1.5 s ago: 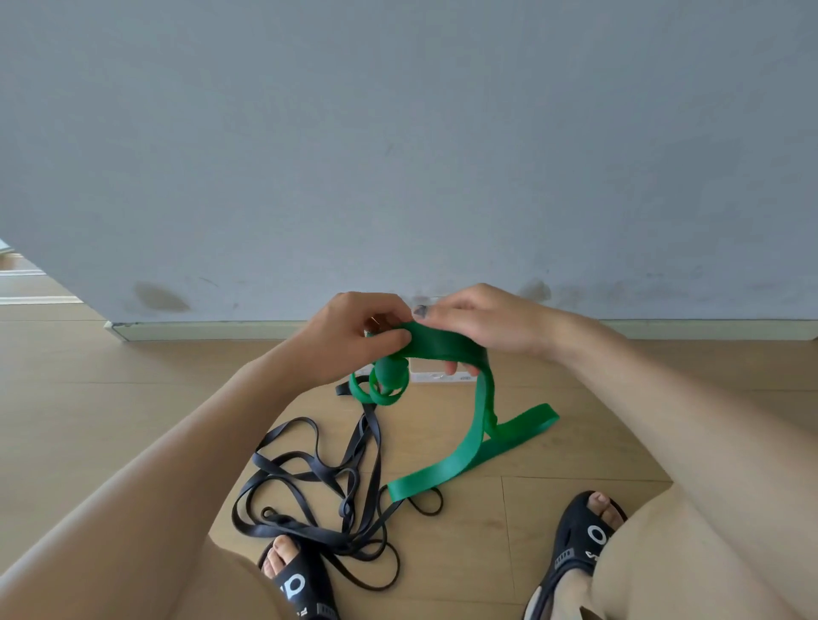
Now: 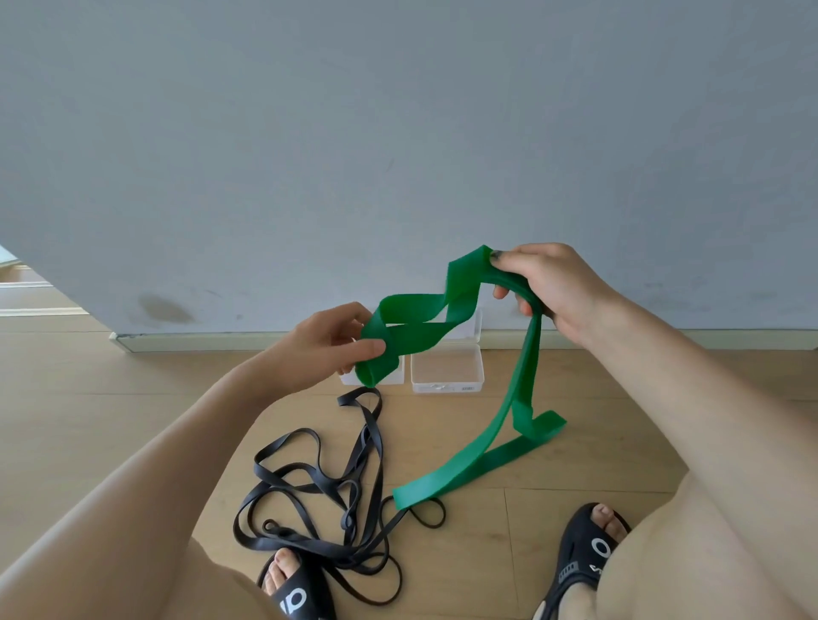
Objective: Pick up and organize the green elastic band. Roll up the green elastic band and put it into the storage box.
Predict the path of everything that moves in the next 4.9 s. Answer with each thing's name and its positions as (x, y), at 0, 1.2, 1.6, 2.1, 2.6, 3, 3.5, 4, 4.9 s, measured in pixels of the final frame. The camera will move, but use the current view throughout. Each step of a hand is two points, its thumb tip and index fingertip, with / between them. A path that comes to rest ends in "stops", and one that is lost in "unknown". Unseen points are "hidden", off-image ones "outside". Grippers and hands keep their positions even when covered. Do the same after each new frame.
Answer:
green elastic band: (476, 271) (472, 268) (479, 263) (478, 271) (476, 284) (477, 277) (475, 283) (473, 292) (445, 392)
left hand: (382, 344)/(379, 341) (289, 257)/(304, 269) (319, 289)/(329, 299) (314, 300)/(322, 304) (319, 301)/(299, 322) (302, 295)/(297, 301) (287, 287)/(291, 291) (297, 290)/(289, 291) (432, 338)/(422, 309)
right hand: (493, 257)/(489, 279) (491, 267)/(485, 289) (497, 266)/(491, 284) (502, 265)/(500, 282) (508, 268)/(504, 283) (507, 274)/(501, 287) (500, 275)/(498, 286) (497, 284)/(502, 296) (406, 301)/(425, 320)

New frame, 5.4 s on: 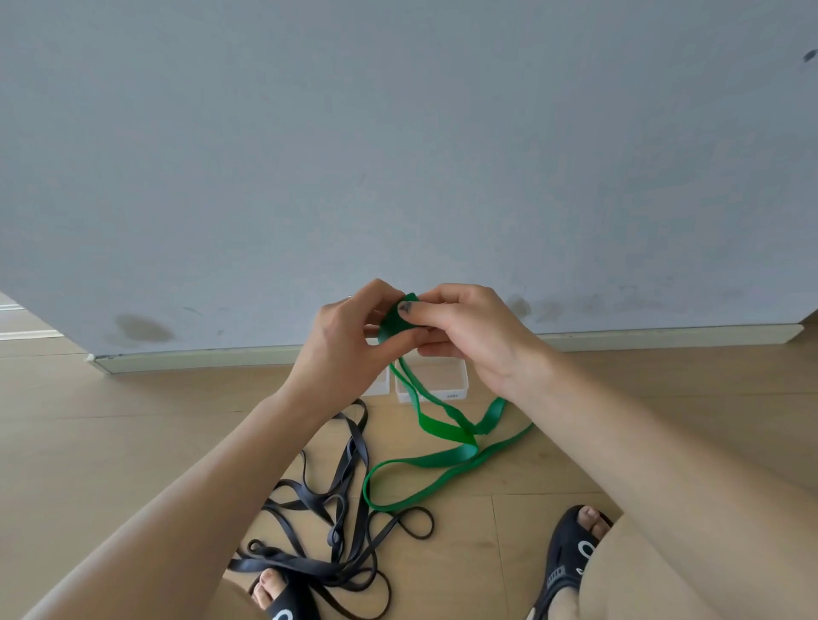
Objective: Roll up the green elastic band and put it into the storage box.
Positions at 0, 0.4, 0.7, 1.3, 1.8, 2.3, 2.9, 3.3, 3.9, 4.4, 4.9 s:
green elastic band: (438, 424) (424, 421) (417, 420) (420, 390) (412, 404) (419, 392) (411, 390) (409, 398) (401, 400) (405, 391) (414, 387)
left hand: (420, 333)/(403, 312) (416, 331)/(401, 307) (412, 320)/(396, 304) (403, 325)/(396, 303) (394, 328)/(389, 314) (415, 325)/(401, 303) (398, 321)/(387, 301) (386, 333)/(381, 312) (393, 340)/(388, 324) (400, 335)/(394, 321) (405, 340)/(397, 322)
right hand: (403, 309)/(402, 315) (402, 308)/(397, 313) (399, 308)/(396, 308) (398, 305)/(407, 299) (384, 316)/(396, 333) (391, 312)/(412, 331) (377, 305)/(389, 307) (379, 305)/(372, 313) (381, 320)/(416, 348) (375, 327)/(398, 332) (383, 322)/(396, 324)

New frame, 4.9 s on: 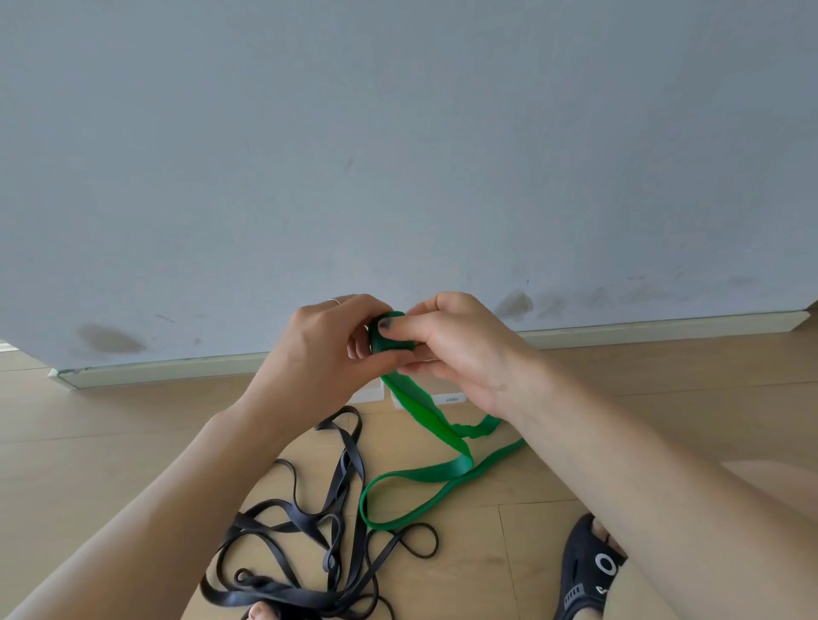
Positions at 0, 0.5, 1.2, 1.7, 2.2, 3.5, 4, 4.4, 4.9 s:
green elastic band: (419, 405) (421, 397) (409, 396) (409, 406) (407, 381) (409, 347) (402, 365) (422, 354) (423, 349)
left hand: (406, 350)/(396, 329) (418, 347)/(397, 332) (401, 349)/(405, 310) (403, 350)/(395, 327) (410, 353)/(401, 323) (366, 396)/(386, 331) (394, 351)/(385, 368) (410, 356)/(408, 361) (400, 344)/(397, 336)
right hand: (380, 330)/(394, 331) (385, 331)/(392, 343) (393, 324)/(399, 333) (390, 329)/(404, 331) (387, 323)/(408, 306) (373, 356)/(398, 368) (380, 388)/(406, 338) (385, 299)/(369, 353) (386, 315)/(379, 331)

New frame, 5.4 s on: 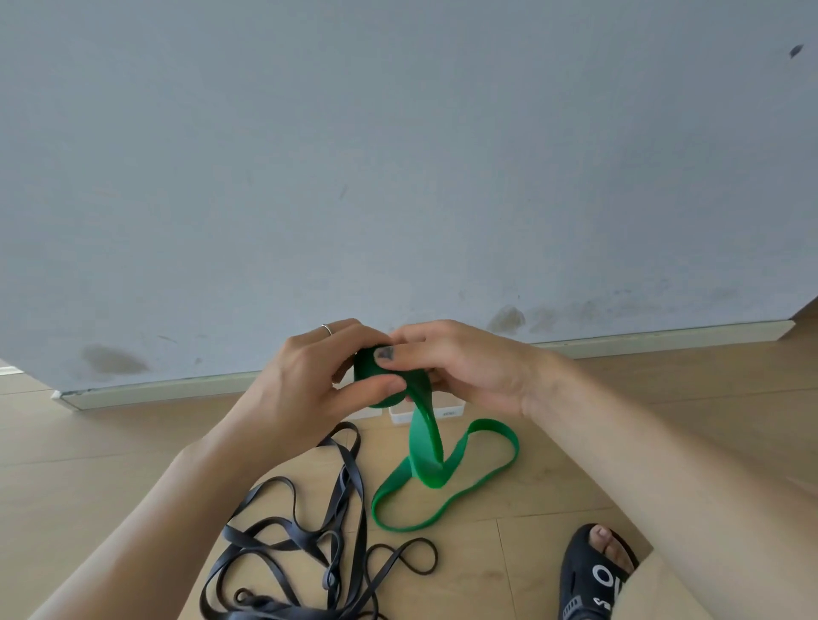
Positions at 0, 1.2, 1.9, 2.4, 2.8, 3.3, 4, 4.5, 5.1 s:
green elastic band: (415, 387) (424, 396) (418, 399) (412, 406) (373, 367) (430, 427) (375, 382) (421, 409) (414, 402)
left hand: (396, 377)/(393, 355) (387, 387)/(394, 363) (402, 409)/(403, 363) (408, 418)/(403, 378) (394, 389)/(384, 364) (414, 425)/(408, 383) (400, 395)/(395, 372) (414, 408)/(402, 375) (406, 406)/(404, 378)
right hand: (377, 360)/(369, 371) (386, 380)/(381, 379) (386, 379)/(385, 373) (380, 384)/(383, 380) (391, 364)/(396, 351) (363, 404)/(379, 394) (383, 383)/(384, 376) (367, 386)/(387, 373) (383, 385)/(376, 386)

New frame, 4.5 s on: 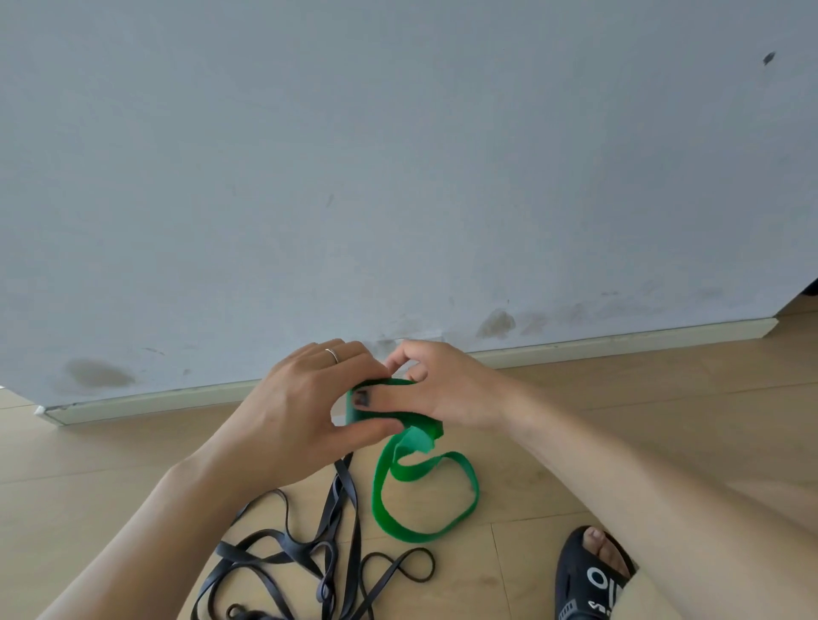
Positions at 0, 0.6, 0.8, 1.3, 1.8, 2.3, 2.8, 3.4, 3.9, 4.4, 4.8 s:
green elastic band: (409, 421) (401, 414) (401, 426) (403, 418) (367, 387) (360, 392) (376, 428) (364, 402) (381, 432) (343, 422) (349, 402)
left hand: (401, 420)/(389, 387) (392, 419)/(391, 390) (402, 434)/(397, 395) (402, 421)/(391, 392) (355, 399)/(358, 384) (342, 381)/(350, 365) (378, 446)/(379, 410) (367, 416)/(371, 400) (381, 439)/(378, 412) (384, 443)/(389, 423) (350, 414)/(357, 402)
right hand: (354, 399)/(375, 384) (369, 398)/(363, 397) (358, 408)/(371, 392) (353, 403)/(370, 398) (407, 420)/(416, 406) (365, 368)/(375, 404) (353, 402)/(369, 414) (371, 419)/(365, 411) (347, 404)/(364, 419) (347, 437)/(361, 416) (382, 442)/(395, 423)

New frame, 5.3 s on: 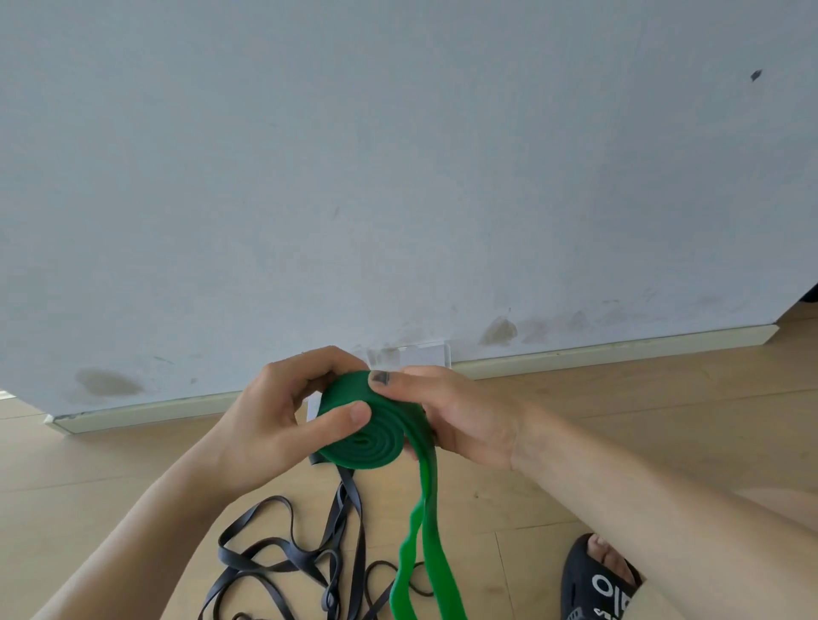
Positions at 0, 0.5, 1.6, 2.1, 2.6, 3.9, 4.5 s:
green elastic band: (374, 424) (384, 435) (393, 454) (370, 440) (387, 448) (366, 451) (384, 451)
left hand: (365, 408)/(373, 390) (374, 430)/(382, 410) (402, 471)/(396, 427) (363, 419)/(363, 401) (383, 457)/(384, 431) (384, 468)/(388, 434) (392, 461)/(394, 435)
right hand: (364, 383)/(358, 412) (361, 407)/(358, 424) (352, 434)/(386, 418) (357, 410)/(346, 443) (357, 417)/(356, 448) (362, 444)/(369, 444) (353, 424)/(383, 444)

